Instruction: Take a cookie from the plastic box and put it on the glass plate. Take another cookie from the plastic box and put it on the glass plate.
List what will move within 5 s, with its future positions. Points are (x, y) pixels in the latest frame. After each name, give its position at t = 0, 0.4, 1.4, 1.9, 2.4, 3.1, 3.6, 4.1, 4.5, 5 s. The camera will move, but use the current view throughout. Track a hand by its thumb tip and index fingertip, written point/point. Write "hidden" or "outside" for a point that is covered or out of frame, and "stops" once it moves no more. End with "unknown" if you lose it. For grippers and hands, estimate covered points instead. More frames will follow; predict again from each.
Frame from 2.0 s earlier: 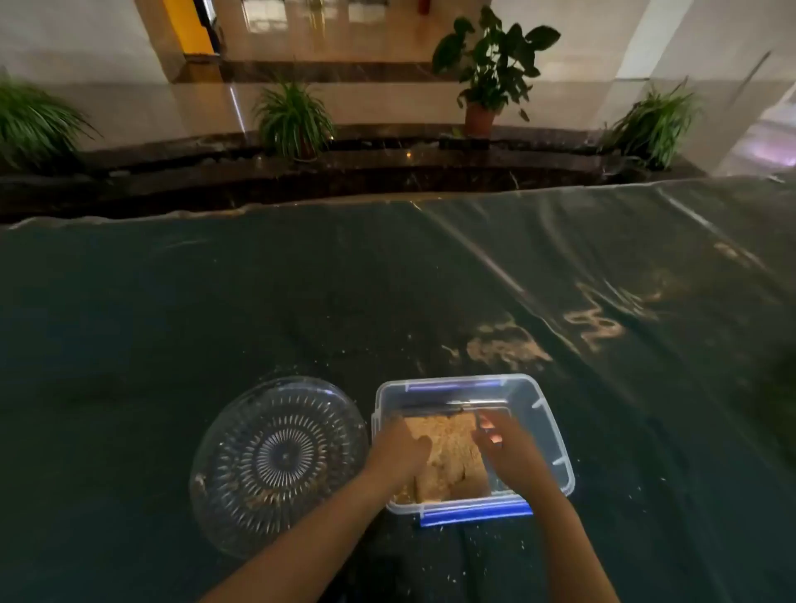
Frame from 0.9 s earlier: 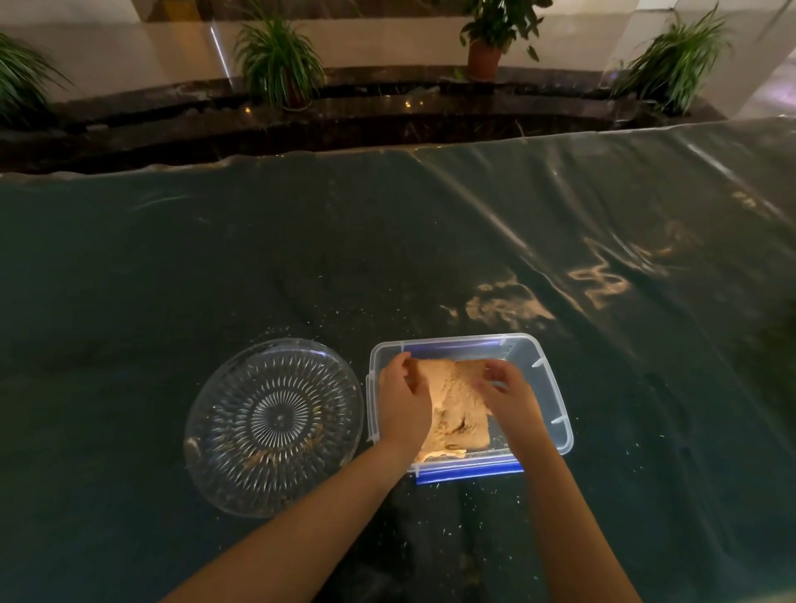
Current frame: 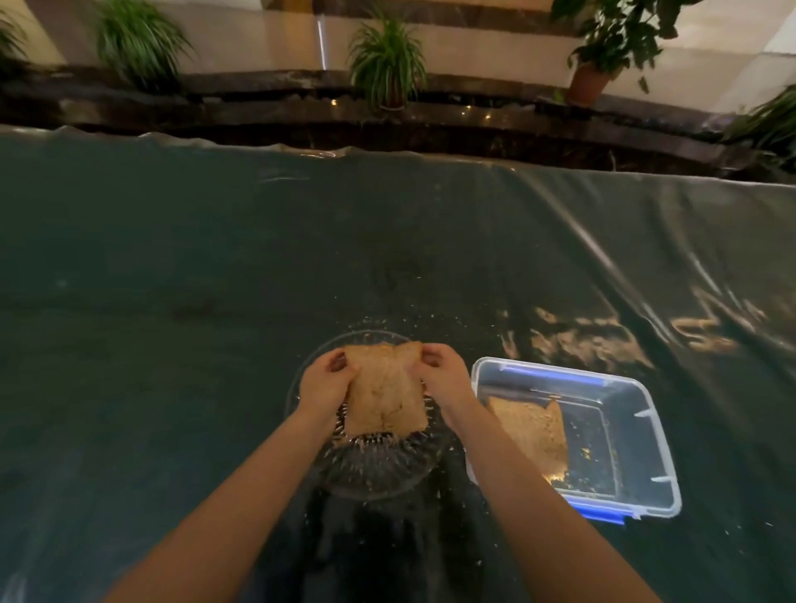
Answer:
square brown bread slices: (386, 389) (372, 373) (369, 362) stops
square brown bread slices: (530, 435) (530, 435) (530, 435) (530, 435) (526, 441) (554, 399) (430, 369) (373, 373) stops
left hand: (357, 369)/(349, 354) (347, 365)/(355, 352) (469, 377)/(469, 351) (524, 418)/(517, 407) (506, 410)/(513, 416) (545, 375)/(539, 362) (403, 346)/(406, 344) (343, 359)/(349, 342) (348, 363)/(341, 350) (345, 368)/(340, 349)
right hand: (408, 366)/(414, 351) (397, 351)/(403, 341) (508, 339)/(500, 342) (571, 413)/(558, 419) (559, 427)/(554, 434) (585, 394)/(574, 384) (464, 351)/(459, 338) (401, 353)/(403, 343) (397, 356)/(408, 346) (395, 366)/(406, 356)

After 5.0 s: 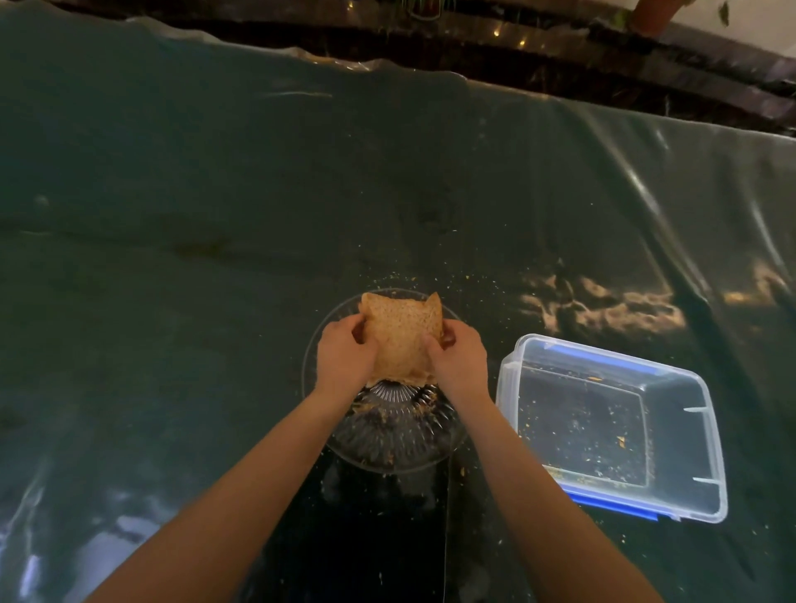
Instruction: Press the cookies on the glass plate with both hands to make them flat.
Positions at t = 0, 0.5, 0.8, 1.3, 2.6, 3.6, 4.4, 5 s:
square brown bread slices: (400, 339) (402, 352) (400, 358) (401, 367) (400, 370) (399, 382) (395, 402) (398, 384)
left hand: (371, 332)/(364, 309) (364, 355)/(366, 328) (366, 361)/(363, 332) (373, 365)/(363, 343) (382, 348)/(367, 328) (387, 360)/(378, 336) (382, 381)/(365, 353) (384, 363)/(370, 341)
right hand: (426, 334)/(437, 322) (428, 348)/(441, 328) (426, 354)/(439, 332) (424, 365)/(441, 342) (417, 352)/(443, 329) (413, 359)/(438, 334) (407, 379)/(432, 354) (412, 363)/(439, 340)

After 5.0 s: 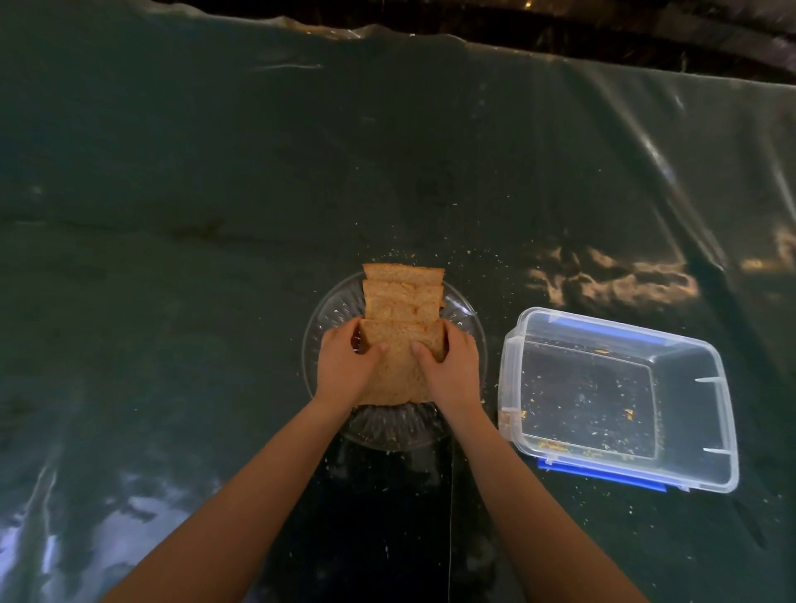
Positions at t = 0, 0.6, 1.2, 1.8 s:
square brown bread slices: (399, 363) (399, 376) (400, 383) (398, 387)
left hand: (384, 342)/(369, 320) (380, 363)/(367, 340) (378, 368)/(371, 340) (377, 375)/(366, 346)
right hand: (413, 341)/(440, 318) (417, 359)/(439, 334) (422, 368)/(442, 345) (420, 371)/(443, 346)

